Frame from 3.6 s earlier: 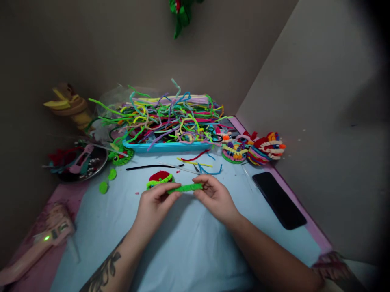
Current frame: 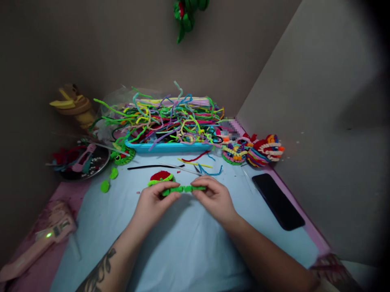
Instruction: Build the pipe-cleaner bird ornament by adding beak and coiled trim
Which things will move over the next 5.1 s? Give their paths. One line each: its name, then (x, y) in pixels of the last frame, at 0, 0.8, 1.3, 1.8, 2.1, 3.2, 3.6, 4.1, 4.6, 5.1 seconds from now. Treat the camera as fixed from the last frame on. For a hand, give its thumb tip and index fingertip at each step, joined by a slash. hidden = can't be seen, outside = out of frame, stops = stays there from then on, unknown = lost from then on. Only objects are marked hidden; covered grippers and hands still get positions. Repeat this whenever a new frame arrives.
green coiled pipe-cleaner strip: (185, 189) (189, 191) (184, 201) (182, 201) (185, 194) (188, 197) (187, 195) (195, 192) (194, 195) (191, 194)
red and green pipe-cleaner bird ornament: (161, 179) (161, 179) (161, 184) (173, 185) (175, 184) (179, 179) (178, 178) (182, 180) stops
left hand: (180, 194)/(179, 186) (177, 192)/(177, 189) (157, 195)/(152, 174) (163, 186)/(162, 186) (165, 185)/(162, 181) (179, 189)/(176, 177) (178, 188)/(173, 180) (178, 188)/(177, 181) stops
right hand: (194, 191)/(192, 187) (190, 192)/(187, 188) (182, 202)/(180, 199) (182, 203)/(178, 202) (186, 197)/(184, 193) (191, 196)/(185, 195) (186, 197)/(183, 194) (190, 193)/(189, 192) (187, 195)/(187, 196) (188, 195)/(184, 195)

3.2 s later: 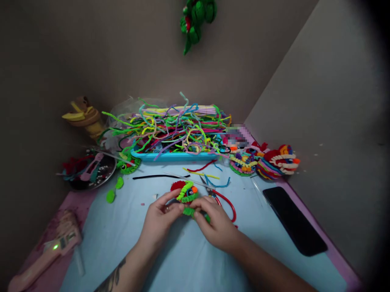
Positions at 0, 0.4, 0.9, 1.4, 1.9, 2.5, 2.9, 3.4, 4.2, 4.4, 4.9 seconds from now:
green coiled pipe-cleaner strip: (194, 213) (193, 210) (201, 208) (200, 213) (197, 211) (197, 209) (195, 205) (195, 205) (195, 206) (194, 205) (200, 209)
red and green pipe-cleaner bird ornament: (185, 193) (184, 191) (188, 194) (186, 199) (188, 197) (189, 199) (189, 198) (188, 204) (187, 208) stops
left hand: (185, 204)/(181, 190) (184, 203)/(179, 193) (184, 204)/(182, 194) (186, 206)/(184, 198) (185, 206)/(182, 197) (187, 208)/(186, 197) (185, 210)/(186, 197) (182, 207)/(187, 205) (180, 207)/(185, 205) (180, 207)/(184, 204) (182, 208)/(187, 207)

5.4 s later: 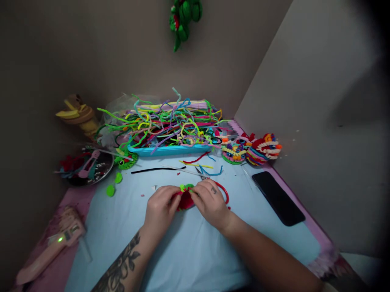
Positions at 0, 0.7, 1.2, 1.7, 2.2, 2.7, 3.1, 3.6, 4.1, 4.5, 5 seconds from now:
green coiled pipe-cleaner strip: (192, 191) (191, 189) (194, 191) (190, 190) (195, 195) (189, 191) (192, 192) (195, 200) (188, 195) (188, 201) (187, 208)
red and green pipe-cleaner bird ornament: (185, 197) (187, 198) (186, 199) (187, 203) (186, 204) (186, 204) (188, 207) (185, 198) (183, 199) (183, 190) (182, 193)
left hand: (179, 194)/(182, 193) (182, 196)/(184, 195) (181, 195)/(183, 187) (181, 195)/(187, 189) (181, 194)/(186, 186) (181, 197)/(186, 192) (182, 200)/(188, 195) (179, 199)/(186, 190) (178, 195)/(183, 186) (183, 199)/(189, 198) (184, 202)/(184, 210)
right hand: (194, 193)/(190, 193) (193, 190)/(189, 192) (191, 189)/(189, 192) (190, 190)/(189, 194) (190, 192)/(190, 196) (191, 196)/(187, 199) (194, 198)/(189, 199) (190, 199)/(190, 198) (191, 197)/(189, 198) (192, 198)/(188, 201) (191, 207)/(187, 212)

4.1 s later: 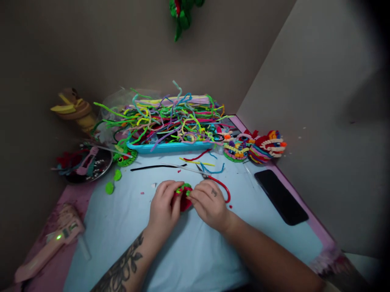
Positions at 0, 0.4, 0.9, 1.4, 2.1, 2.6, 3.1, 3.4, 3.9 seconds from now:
green coiled pipe-cleaner strip: (189, 194) (189, 200) (188, 207) (186, 196) (197, 193) (188, 193) (190, 189) (187, 191) (191, 194)
red and green pipe-cleaner bird ornament: (184, 198) (184, 189) (182, 191) (175, 196) (181, 203) (183, 206) stops
left hand: (178, 193)/(184, 184) (184, 198)/(190, 197) (185, 201)/(185, 209) (174, 187)/(167, 176) (178, 191)/(183, 188) (180, 195)/(185, 191) (182, 195)/(185, 192) (180, 194)/(184, 191) (182, 198)/(187, 193)
right hand: (192, 196)/(190, 197) (193, 197)/(189, 200) (192, 206)/(188, 211) (191, 191)/(189, 196) (191, 191)/(190, 195) (191, 193)/(188, 196) (191, 193)/(189, 198) (191, 192)/(186, 194) (190, 194)/(185, 191)

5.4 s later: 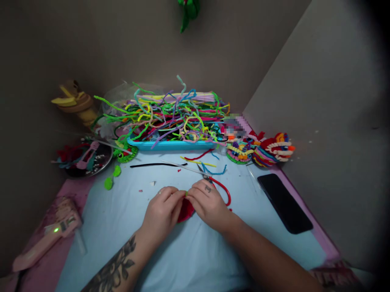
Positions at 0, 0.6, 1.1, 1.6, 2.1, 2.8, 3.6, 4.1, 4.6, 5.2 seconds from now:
green coiled pipe-cleaner strip: hidden (195, 197) (200, 189) (195, 199) (200, 190) (193, 189) (198, 197) (199, 199) (200, 206) (199, 201)
red and green pipe-cleaner bird ornament: (185, 208) (179, 192) (188, 179) (178, 190) (180, 190) (180, 191) (184, 201) (182, 199) (172, 189) (184, 201)
left hand: (180, 200)/(187, 195) (171, 196)/(179, 196) (179, 201)/(181, 191) (170, 182)/(180, 177) (178, 190)/(178, 174) (181, 198)/(177, 174) (191, 213)/(183, 185) (190, 213)/(179, 181) (178, 187)/(169, 176) (191, 210)/(185, 186)
right hand: (190, 195)/(186, 200) (186, 200)/(191, 197) (203, 190)/(202, 186) (190, 205)/(192, 200) (195, 193)/(195, 186) (192, 192)/(193, 191) (195, 188)/(196, 194) (195, 193)/(195, 192) (202, 208)/(203, 199) (201, 188)/(205, 186)

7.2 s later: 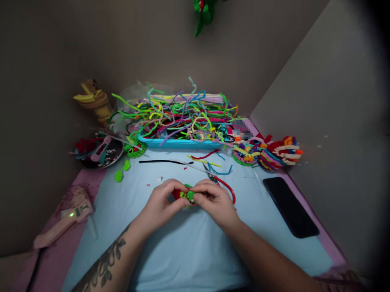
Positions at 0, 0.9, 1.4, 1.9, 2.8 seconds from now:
green coiled pipe-cleaner strip: (191, 195) (190, 196) (189, 201) (188, 201) (188, 207)
left hand: (190, 201)/(187, 195) (191, 207)/(187, 194) (192, 209)/(188, 194) (189, 207)/(184, 193) (180, 200)/(180, 194)
right hand: (193, 195)/(189, 191) (192, 195)/(191, 196) (189, 198)/(190, 201) (190, 198)/(188, 200) (189, 201)/(187, 206)

